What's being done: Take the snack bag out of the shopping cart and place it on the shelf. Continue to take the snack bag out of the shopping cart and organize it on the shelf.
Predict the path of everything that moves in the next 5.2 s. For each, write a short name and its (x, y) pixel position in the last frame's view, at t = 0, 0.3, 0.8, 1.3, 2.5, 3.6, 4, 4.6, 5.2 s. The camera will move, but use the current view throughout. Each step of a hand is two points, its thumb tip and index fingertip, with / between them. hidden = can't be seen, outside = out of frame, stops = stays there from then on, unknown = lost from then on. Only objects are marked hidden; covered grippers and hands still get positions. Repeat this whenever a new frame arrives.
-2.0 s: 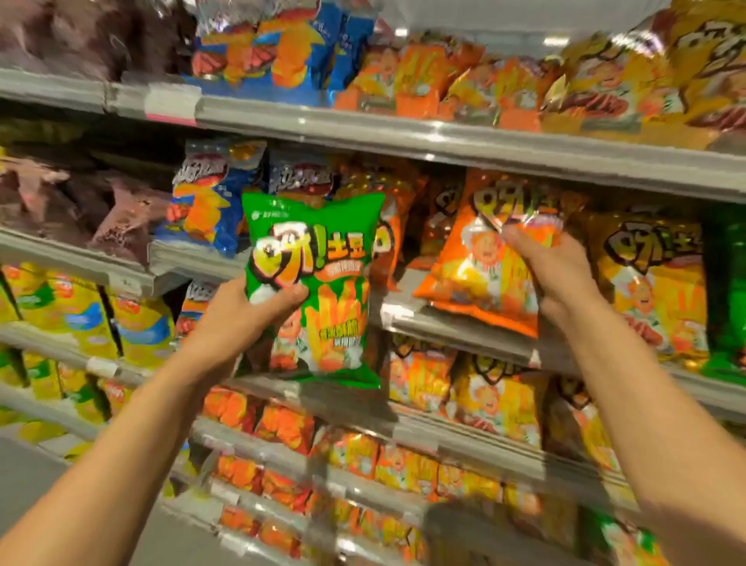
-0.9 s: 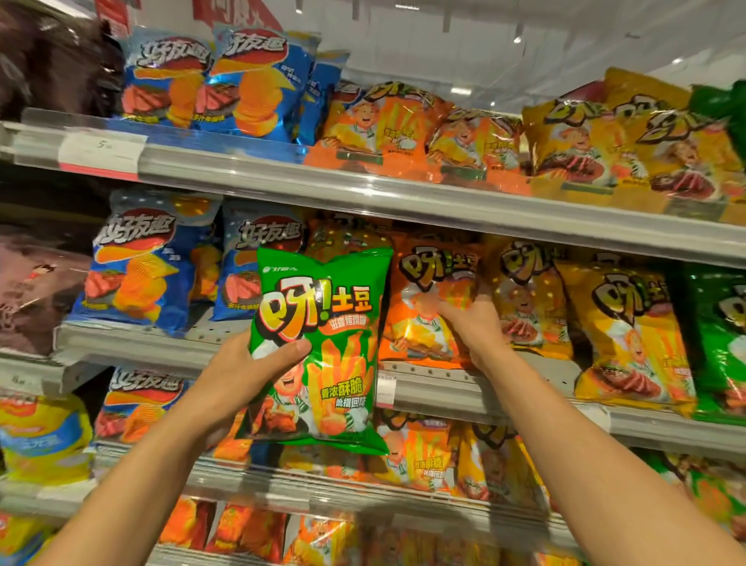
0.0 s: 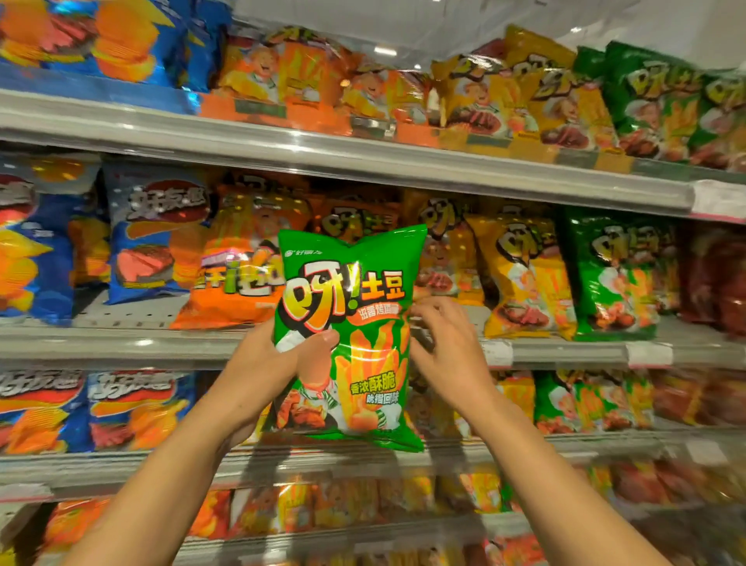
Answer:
green potato snack bag: (347, 336) (510, 347) outside (721, 281) (731, 275) outside stops
left hand: (342, 337)/(340, 309) (495, 350)/(489, 325) (731, 316)/(710, 306) (705, 266)/(650, 262) (681, 308)/(661, 252) outside outside outside outside
right hand: (411, 340)/(412, 316) (530, 370)/(529, 337) (740, 372)/(740, 338) outside/(745, 298) (704, 315)/(736, 277) outside outside outside outside

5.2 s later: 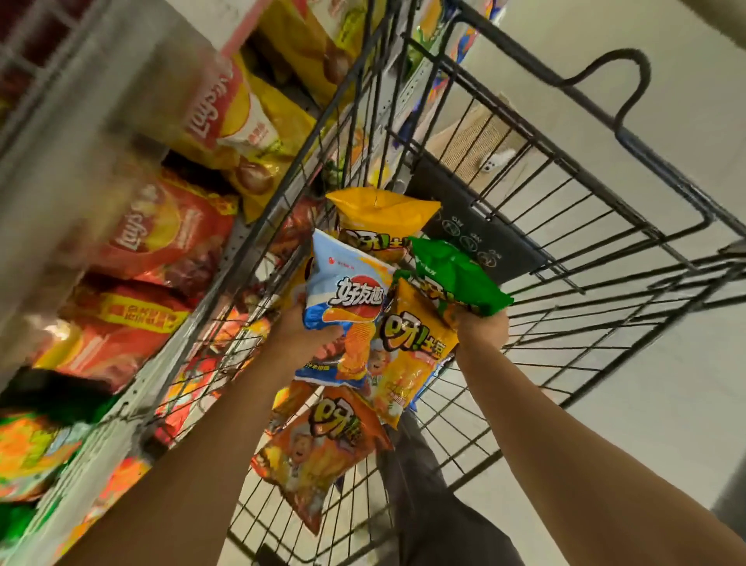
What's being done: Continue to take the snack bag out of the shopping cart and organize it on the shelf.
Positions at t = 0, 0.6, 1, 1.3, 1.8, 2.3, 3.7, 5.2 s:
blue chip bag: (344, 310) outside hidden hidden hidden hidden hidden hidden
green potato snack bag: (457, 280) outside hidden hidden hidden hidden hidden hidden
left hand: (335, 332)/(324, 311) outside unknown
right hand: (452, 310)/(474, 301) outside/(423, 524) unknown

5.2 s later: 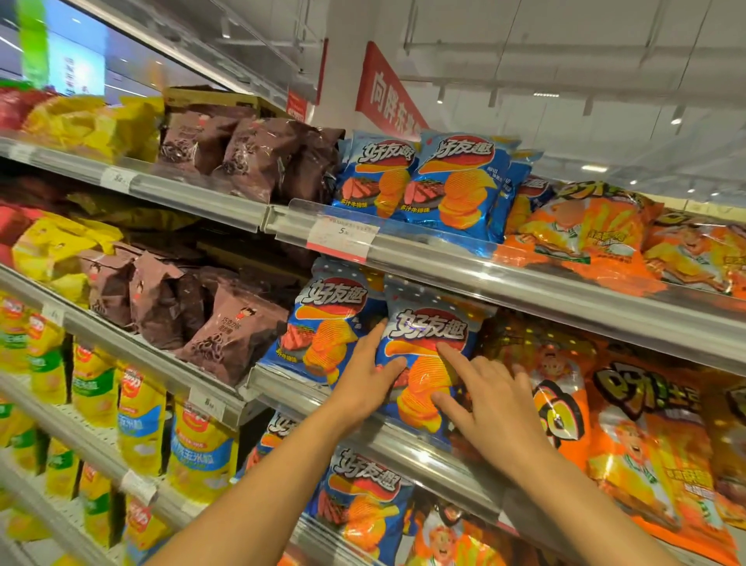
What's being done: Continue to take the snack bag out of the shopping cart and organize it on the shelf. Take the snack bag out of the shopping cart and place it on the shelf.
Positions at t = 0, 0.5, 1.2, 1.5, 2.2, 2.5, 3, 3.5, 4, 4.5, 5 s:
left hand: (403, 358)/(387, 316) (437, 388)/(404, 324) (454, 424)/(434, 374) outside/(718, 497) unknown
right hand: (432, 387)/(442, 338) (449, 403)/(449, 356) (546, 481)/(546, 438) outside unknown

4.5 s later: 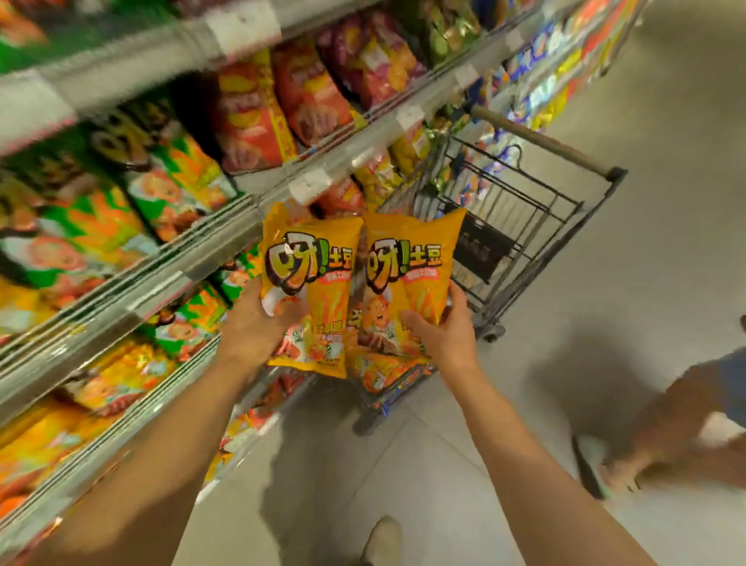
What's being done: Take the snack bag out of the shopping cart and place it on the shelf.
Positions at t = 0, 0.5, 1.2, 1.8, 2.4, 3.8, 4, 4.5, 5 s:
yellow potato snack bag: (310, 292) (101, 512) hidden hidden hidden hidden hidden hidden hidden
yellow potato snack bag: (404, 284) (291, 399) outside outside outside outside outside outside outside
left hand: (310, 301)/(290, 282) (114, 513)/(83, 474) unknown
right hand: (401, 310)/(440, 281) (293, 455)/(320, 383) outside outside outside outside outside outside unknown

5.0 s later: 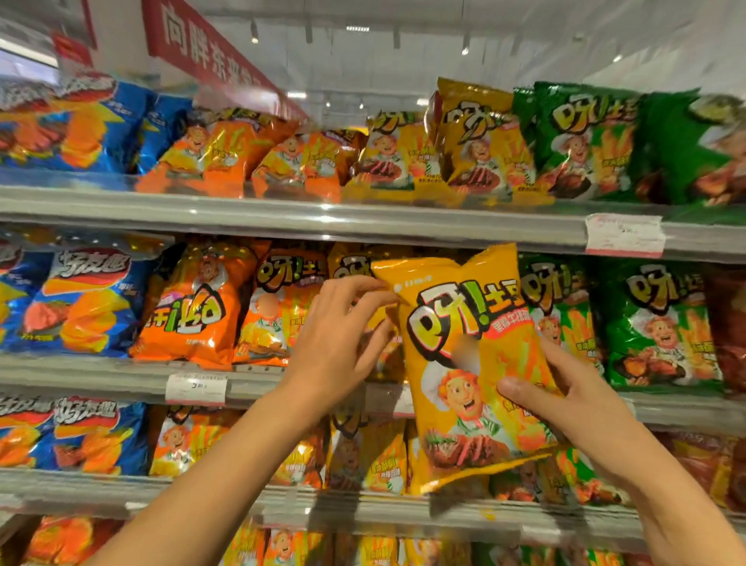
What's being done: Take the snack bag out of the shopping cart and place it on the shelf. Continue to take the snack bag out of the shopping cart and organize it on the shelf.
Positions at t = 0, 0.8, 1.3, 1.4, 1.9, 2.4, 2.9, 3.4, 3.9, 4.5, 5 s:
yellow potato snack bag: (472, 364) (428, 91) (410, 147) (409, 148) (400, 149) stops
left hand: (386, 320)/(389, 296) (352, 222)/(343, 191) (355, 217)/(348, 192) (354, 216)/(345, 185) (353, 217)/(345, 179) (354, 220)/(346, 183) (452, 320)/(452, 272) outside outside outside outside
right hand: (505, 381)/(494, 338) (450, 119)/(454, 108) (421, 148)/(424, 149) (419, 150)/(421, 153) (412, 152)/(421, 155) (433, 138)/(464, 116) (599, 316)/(625, 272) outside outside outside outside

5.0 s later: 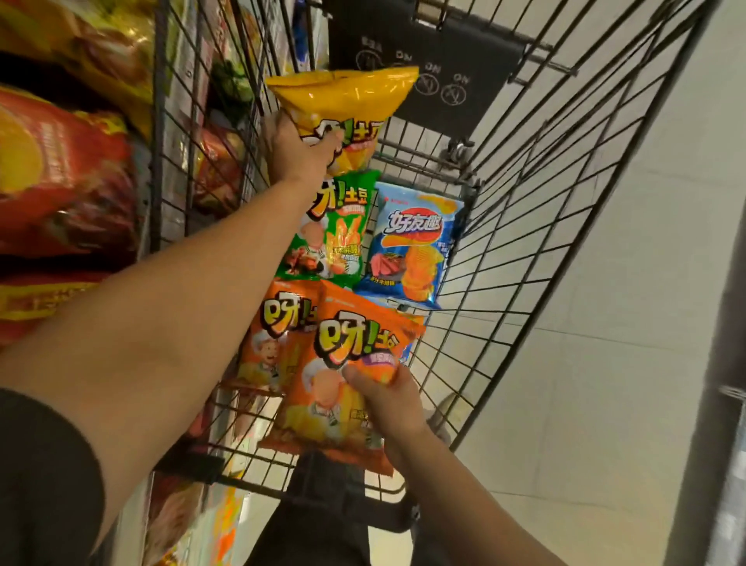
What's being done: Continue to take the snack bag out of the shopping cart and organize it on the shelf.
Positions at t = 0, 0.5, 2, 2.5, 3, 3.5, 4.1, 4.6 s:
yellow potato snack bag: (340, 117) (287, 121) hidden hidden hidden hidden hidden hidden
orange potato snack bag: (344, 376) (396, 407) hidden hidden hidden hidden hidden hidden
left hand: (339, 128)/(305, 118) (274, 94)/(176, 60) unknown
right hand: (345, 374)/(363, 360) (402, 425)/(440, 351) unknown

